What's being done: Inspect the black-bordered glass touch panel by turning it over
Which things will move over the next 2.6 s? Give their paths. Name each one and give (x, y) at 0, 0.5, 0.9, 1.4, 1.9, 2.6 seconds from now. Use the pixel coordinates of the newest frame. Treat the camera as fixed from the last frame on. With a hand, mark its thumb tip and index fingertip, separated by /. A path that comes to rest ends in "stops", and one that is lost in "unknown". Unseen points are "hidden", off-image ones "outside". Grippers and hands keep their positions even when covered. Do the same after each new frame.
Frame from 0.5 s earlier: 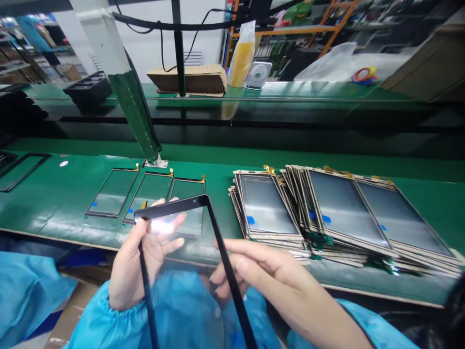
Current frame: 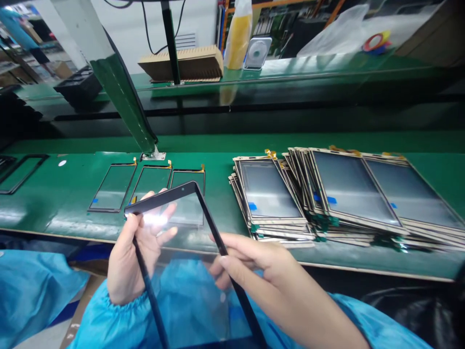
black-bordered glass touch panel: (189, 267) (190, 264) (190, 265) (188, 265) (224, 234) (225, 238)
left hand: (137, 210)/(150, 194) (135, 209)/(147, 195) (132, 212)/(145, 195) (137, 215)/(147, 200) (187, 241)/(200, 219) (198, 252)/(190, 261)
right hand: (222, 257)/(213, 270) (221, 244)/(219, 283) (217, 243)/(212, 271) (216, 251)/(230, 276) (250, 217)/(250, 233) (246, 220)/(252, 237)

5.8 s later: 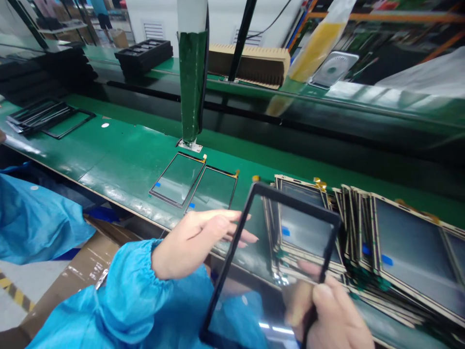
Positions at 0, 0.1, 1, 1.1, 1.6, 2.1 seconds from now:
black-bordered glass touch panel: (272, 271) (285, 265) (320, 265) (333, 262) (300, 266) (289, 263)
right hand: (324, 275)/(302, 261) (330, 274)/(308, 260) (322, 274)/(327, 267) (322, 275)/(330, 271) (311, 269)/(307, 263) (302, 263)/(302, 259)

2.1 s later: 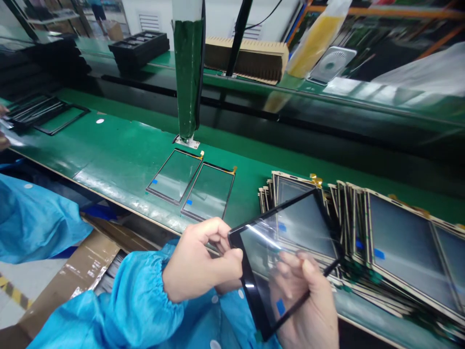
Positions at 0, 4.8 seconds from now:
black-bordered glass touch panel: (286, 259) (274, 259)
left hand: (239, 255)/(233, 254) (216, 218)/(218, 250)

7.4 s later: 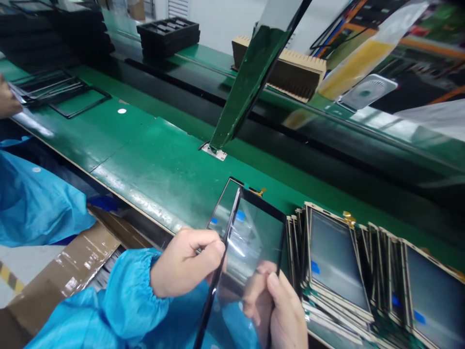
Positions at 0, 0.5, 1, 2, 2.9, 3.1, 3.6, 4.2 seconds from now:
black-bordered glass touch panel: (246, 276) (241, 274) (241, 282) (247, 285) (282, 279) (289, 283) (308, 290) hidden
left hand: (223, 242)/(216, 275) (225, 235)/(212, 270) (230, 240)/(213, 262) (215, 237)/(211, 261) (223, 251)/(223, 275) (221, 251)/(223, 275) (229, 263)/(231, 292) (235, 282)/(227, 301)
right hand: (268, 266)/(258, 269) (261, 258)/(250, 265) (254, 258)/(243, 264) (254, 255)/(243, 262) (270, 260)/(268, 256) (270, 261)/(268, 256) (272, 256)/(267, 250) (262, 254)/(253, 256)

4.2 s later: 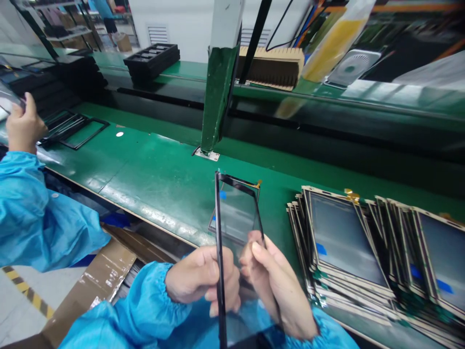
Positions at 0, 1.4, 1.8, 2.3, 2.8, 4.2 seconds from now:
beige-edged glass touch panel: (343, 238) (343, 238) (340, 226) (361, 288) (286, 299) (305, 245)
left hand: (219, 263)/(219, 283) (258, 201)/(258, 196) (324, 210)/(305, 190) (378, 275)/(329, 230) (300, 297)/(299, 268) (303, 237)/(292, 207)
right hand: (251, 240)/(249, 245) (366, 275)/(345, 256) (358, 256)/(353, 239) outside/(438, 284) (373, 287)/(342, 293) unknown

